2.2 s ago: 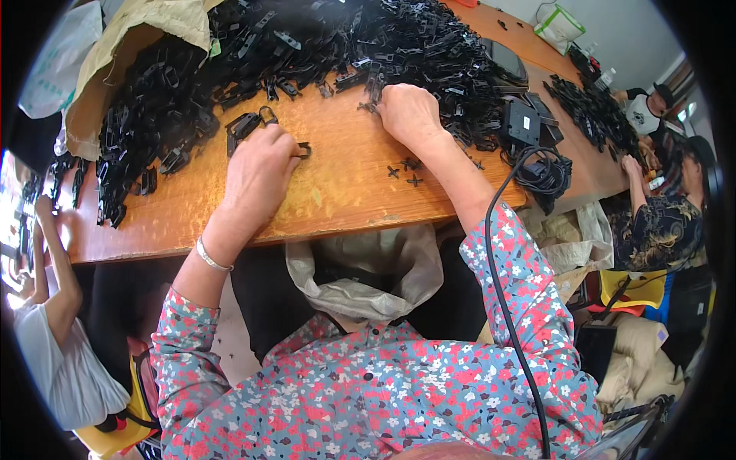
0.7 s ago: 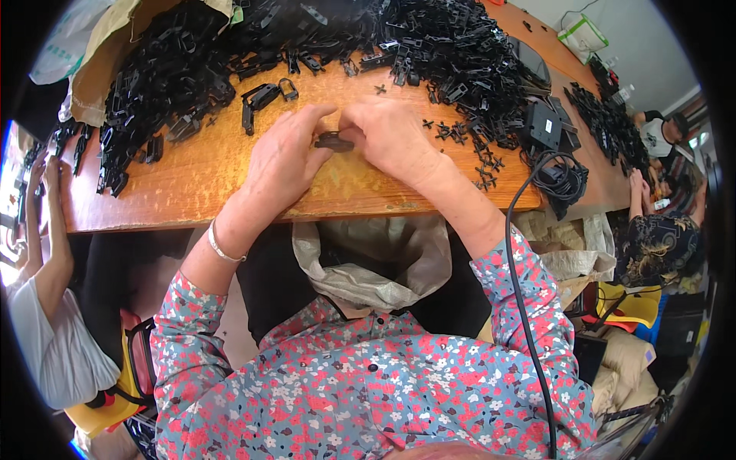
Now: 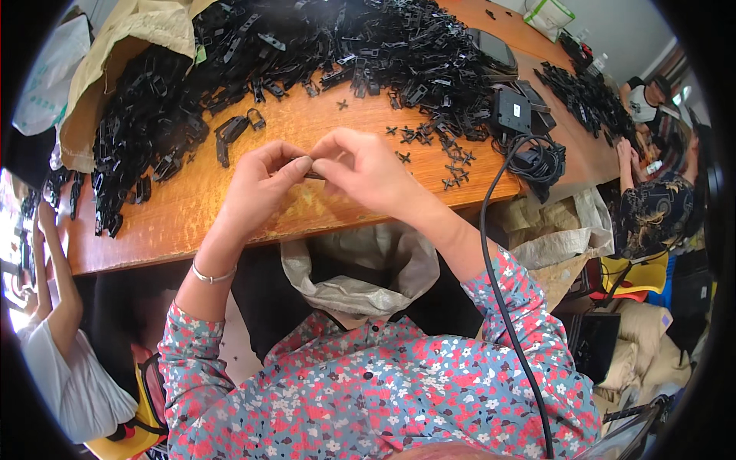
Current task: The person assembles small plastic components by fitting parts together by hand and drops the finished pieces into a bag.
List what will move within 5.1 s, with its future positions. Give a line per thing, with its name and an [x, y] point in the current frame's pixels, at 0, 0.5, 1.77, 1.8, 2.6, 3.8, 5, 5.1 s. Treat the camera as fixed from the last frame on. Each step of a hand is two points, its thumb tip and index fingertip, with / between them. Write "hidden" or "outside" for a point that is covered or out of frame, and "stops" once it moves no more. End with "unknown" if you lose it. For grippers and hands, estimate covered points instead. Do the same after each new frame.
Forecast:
black plastic buckle frame: [313, 171] [369, 173] [354, 217] [354, 218] [358, 176] [364, 206] [334, 245] [332, 248]
black plastic lever cover: hidden hidden [339, 92] [338, 90] [333, 186] [350, 200] hidden hidden
left hand: [308, 164]/[310, 166] [354, 152]/[362, 145] [334, 102]/[332, 91] [335, 100]/[328, 91] [325, 183]/[327, 157] [350, 211]/[354, 170] [333, 202]/[366, 216] [313, 188]/[337, 197]
right hand: [319, 168]/[324, 160] [386, 166]/[367, 174] [373, 206]/[351, 215] [374, 206]/[352, 216] [377, 184]/[361, 167] [346, 217]/[357, 186] [331, 261]/[324, 246] [323, 264]/[316, 249]

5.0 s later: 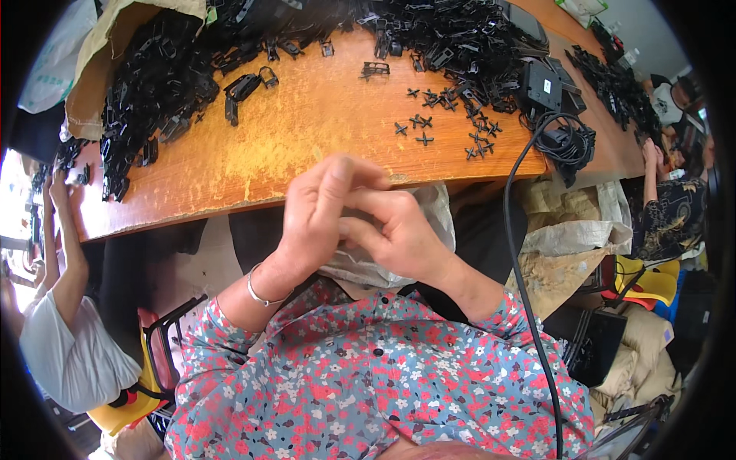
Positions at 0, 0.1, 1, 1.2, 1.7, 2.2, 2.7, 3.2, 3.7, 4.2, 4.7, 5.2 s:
black plastic buckle frame: [268, 77] [268, 77] [268, 77] [271, 76] [278, 75] [315, 90] [326, 101] [337, 113] [340, 122] [348, 137] [333, 151] [336, 157]
small black plastic insert: [376, 69] [376, 69] [376, 69] [376, 69] [377, 70] [353, 78] [333, 100] hidden hidden hidden hidden hidden
left hand: [343, 162]/[379, 180] [321, 146]/[349, 158] [259, 104]/[265, 82] [250, 91]/[269, 70] [270, 82]/[275, 71] [305, 96]/[314, 87] [324, 111]/[329, 88] [314, 106]/[350, 95] [285, 41]/[276, 35] [282, 48]/[266, 52] [272, 63]/[268, 57] [268, 62]/[267, 53]
right hand: [339, 227]/[333, 210] [330, 230]/[323, 213] [396, 242]/[392, 221] [404, 219]/[400, 208] [385, 58]/[383, 53] [360, 79]/[362, 72] [339, 104]/[341, 92] [332, 110]/[335, 127] [338, 118]/[331, 134] [343, 133]/[338, 146] [327, 151]/[325, 160] [329, 159]/[327, 167]

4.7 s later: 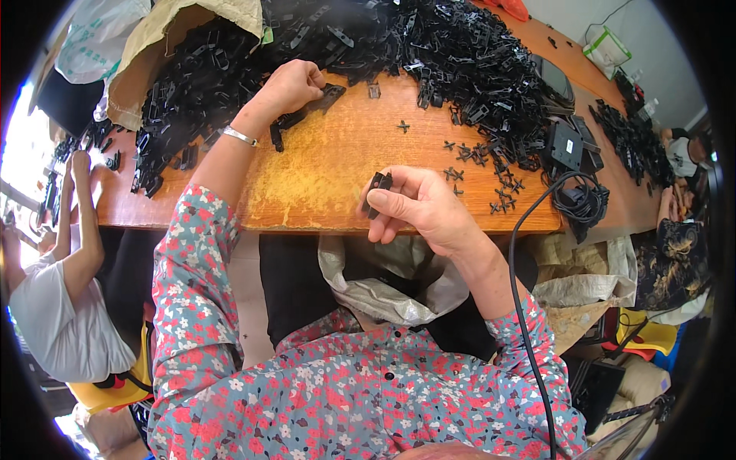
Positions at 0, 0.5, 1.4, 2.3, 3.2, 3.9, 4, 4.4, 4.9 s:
black plastic buckle frame: [377, 194] [379, 201] [383, 188] [401, 201] [389, 258] [380, 270] [388, 271] hidden hidden
black plastic lever cover: hidden [318, 83] [367, 174] [385, 188] hidden hidden hidden hidden hidden
black plastic buckle frame: [276, 137] [276, 137] [276, 137] [276, 137] [276, 137] [276, 137] [276, 137] [276, 137] [291, 136]
left hand: [319, 94]/[315, 87] [315, 92]/[315, 83] [366, 184]/[372, 160] [390, 204]/[397, 180] [382, 219]/[421, 235] [377, 222]/[386, 229] [384, 232]/[388, 231] [278, 147]/[267, 132] [282, 146]/[276, 144]
right hand: [372, 194]/[367, 200] [373, 201]/[368, 207] [376, 203]/[379, 198] [385, 209]/[397, 186] [372, 263]/[364, 243] [376, 279]/[382, 279] [383, 280]/[388, 280] [400, 293]/[395, 275] [392, 121]/[391, 119]

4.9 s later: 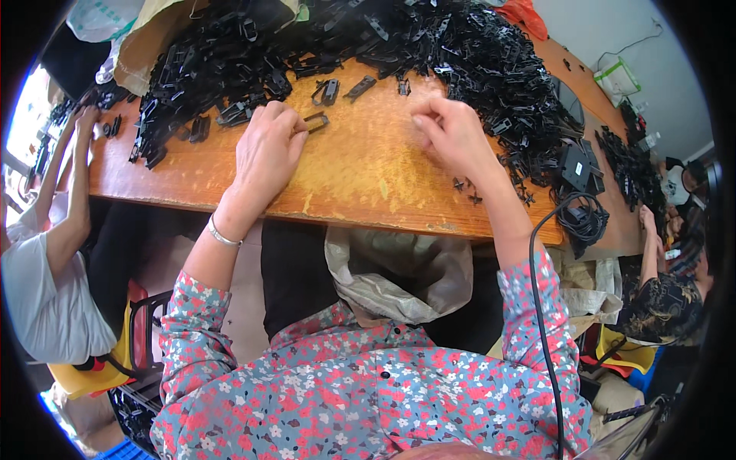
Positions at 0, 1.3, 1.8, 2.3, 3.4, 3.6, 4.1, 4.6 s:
black plastic buckle frame: [314, 123] [363, 145] [363, 145] [379, 153] [405, 175] [409, 175] [417, 189] [405, 206]
small black plastic insert: [404, 86] [359, 136] [356, 139] hidden hidden hidden hidden hidden
black plastic lever cover: [360, 89] [360, 89] [360, 89] [360, 89] [361, 84] [382, 95] [403, 164] [374, 188]
left hand: [301, 131]/[295, 129] [345, 150]/[358, 117] [344, 151]/[358, 117] [375, 148]/[379, 140] [358, 92]/[348, 80] [379, 105]/[371, 96] [394, 189]/[398, 168] [373, 200]/[374, 195]
right hand: [417, 121]/[414, 119] [368, 137]/[374, 131] [367, 139]/[373, 132] [381, 147]/[389, 140] [417, 166]/[398, 178] [420, 167]/[400, 178] [434, 182]/[408, 188] [428, 199]/[399, 204]

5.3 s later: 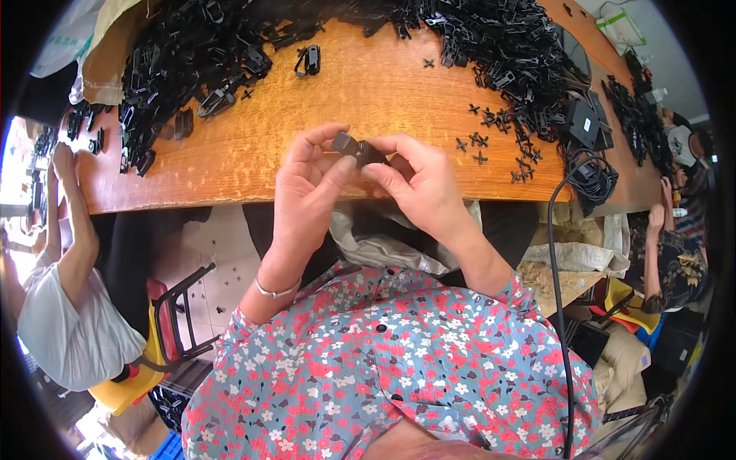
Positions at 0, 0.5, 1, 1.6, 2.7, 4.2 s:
black plastic buckle frame: [371, 155] [416, 177] [408, 208] [384, 204] hidden hidden
black plastic lever cover: [347, 145] [396, 166] [394, 208] [381, 199] hidden hidden
black plastic buckle frame: [309, 61] [309, 61] [309, 61] [309, 61] [310, 58] [340, 72]
left hand: [352, 163]/[343, 130] [404, 182]/[403, 145] [392, 133]/[436, 151] [346, 120]/[380, 127] [305, 70]/[299, 51] [320, 67]/[331, 61]
right hand: [366, 170]/[370, 152] [397, 190]/[414, 153] [401, 215]/[394, 201] [388, 220]/[368, 194] [426, 217]/[425, 196] [430, 88]/[435, 82]

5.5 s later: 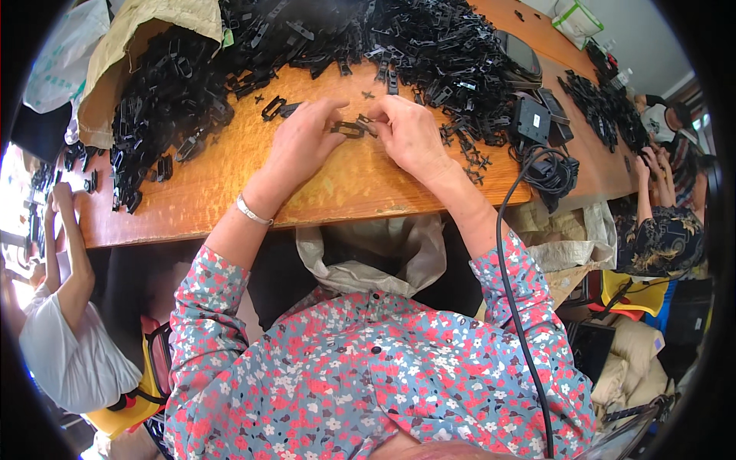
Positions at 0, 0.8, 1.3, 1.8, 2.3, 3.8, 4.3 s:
black plastic buckle frame: [348, 130] [343, 129] [369, 152] [407, 187] [401, 205] [374, 173] [378, 179]
black plastic lever cover: hidden hidden hidden hidden [394, 88] [355, 163] [360, 167]
left hand: [337, 137]/[343, 105] [339, 138]/[344, 103] [366, 144]/[364, 139] [405, 132]/[412, 125] [386, 85]/[392, 82] [364, 181]/[359, 142] [368, 184]/[369, 153]
right hand: [375, 124]/[376, 115] [355, 126]/[356, 119] [378, 141]/[377, 143] [431, 181]/[406, 186] [423, 197]/[399, 200] [373, 187]/[380, 166] [365, 189]/[374, 164]

